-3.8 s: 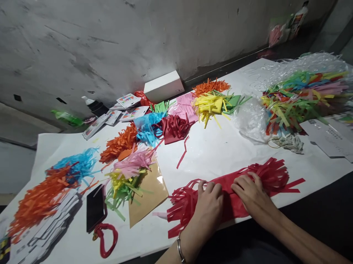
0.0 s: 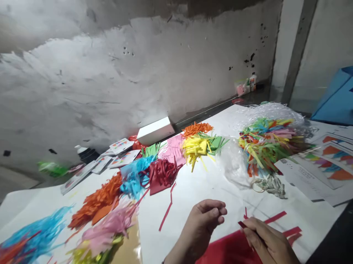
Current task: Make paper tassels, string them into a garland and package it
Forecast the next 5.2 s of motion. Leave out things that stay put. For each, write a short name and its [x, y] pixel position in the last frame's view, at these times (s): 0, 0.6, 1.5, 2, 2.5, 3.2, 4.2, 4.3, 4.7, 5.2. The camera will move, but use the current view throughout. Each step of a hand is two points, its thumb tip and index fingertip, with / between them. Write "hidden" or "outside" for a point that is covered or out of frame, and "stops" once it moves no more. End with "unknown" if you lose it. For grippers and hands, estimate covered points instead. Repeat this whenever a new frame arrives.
red fringed tissue paper tassel: hidden outside outside outside [119, 250] stops
red fringed tissue paper sheet: [227, 249] [227, 249] [227, 249] [227, 249] [227, 249] [218, 262] outside outside outside outside
left hand: [222, 209]/[220, 206] outside outside outside outside outside outside outside outside outside

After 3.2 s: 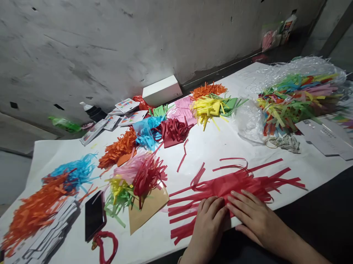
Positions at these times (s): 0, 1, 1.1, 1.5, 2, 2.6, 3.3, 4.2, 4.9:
red fringed tissue paper sheet: [227, 189] [230, 195] [228, 196] [222, 193] [220, 196] [217, 197] [216, 203] [217, 205] [226, 201]
left hand: [225, 214]/[229, 209] [215, 209]/[221, 213] [212, 201]/[216, 207] [211, 197]/[213, 203] [222, 210]/[225, 210] [209, 196]/[210, 203] [215, 206]/[218, 211] [214, 206]/[216, 207] [216, 204]/[221, 208]
right hand: [243, 217]/[231, 206] [248, 201]/[243, 204] [241, 191]/[239, 196] [235, 196]/[230, 192] [230, 208]/[225, 204] [233, 188]/[235, 194] [232, 205]/[226, 209] [231, 206]/[227, 212] [245, 198]/[241, 202]

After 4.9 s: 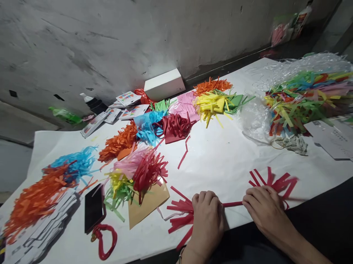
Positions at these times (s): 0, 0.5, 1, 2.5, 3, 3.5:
red fringed tissue paper sheet: [232, 204] [231, 204] [241, 228] hidden hidden [275, 168]
left hand: [217, 203]/[222, 207] [225, 207]/[226, 209] [242, 223]/[239, 227] [253, 126]/[254, 127] [254, 124]/[256, 123] [264, 161]/[251, 160]
right hand: [248, 199]/[244, 203] [240, 204]/[232, 205] [254, 223]/[239, 220] unknown

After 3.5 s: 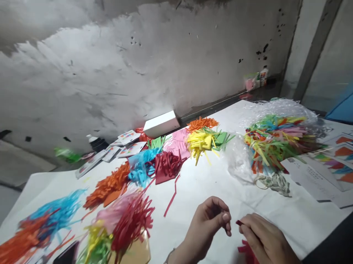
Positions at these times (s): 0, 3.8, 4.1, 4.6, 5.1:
red fringed tissue paper sheet: [242, 226] [142, 219] stops
light blue fringed tissue paper sheet: [141, 166] [159, 213] [191, 229] [214, 253] [210, 252]
left hand: [233, 216]/[227, 213] [154, 237]/[164, 227] [170, 242]/[183, 235] outside outside
right hand: [246, 225]/[242, 237] [181, 230]/[169, 223] [215, 232]/[194, 227] [233, 263]/[218, 260] [222, 263]/[215, 260]

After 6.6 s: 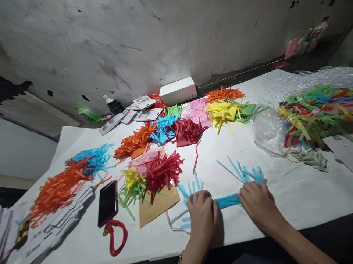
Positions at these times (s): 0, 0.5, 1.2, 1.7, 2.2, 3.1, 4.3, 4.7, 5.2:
light blue fringed tissue paper sheet: [227, 201] [227, 204] [230, 208] [226, 210] [230, 211] [231, 205] [263, 200] hidden hidden
left hand: [211, 202]/[215, 206] [219, 205]/[223, 202] [215, 210]/[217, 215] [216, 210]/[218, 210] [219, 210]/[223, 213] [227, 208]/[228, 212] [259, 192]/[258, 198] [265, 134]/[269, 136] [271, 135]/[270, 135]
right hand: [240, 192]/[242, 200] [233, 203]/[229, 206] [243, 201]/[242, 207] [237, 208]/[233, 214] [242, 207]/[239, 214] [237, 207]/[233, 210] [264, 197]/[260, 200] unknown

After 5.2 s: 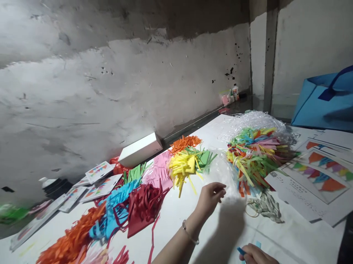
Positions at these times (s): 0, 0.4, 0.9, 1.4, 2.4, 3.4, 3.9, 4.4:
left hand: [226, 191]/[227, 190] outside outside outside outside outside outside outside

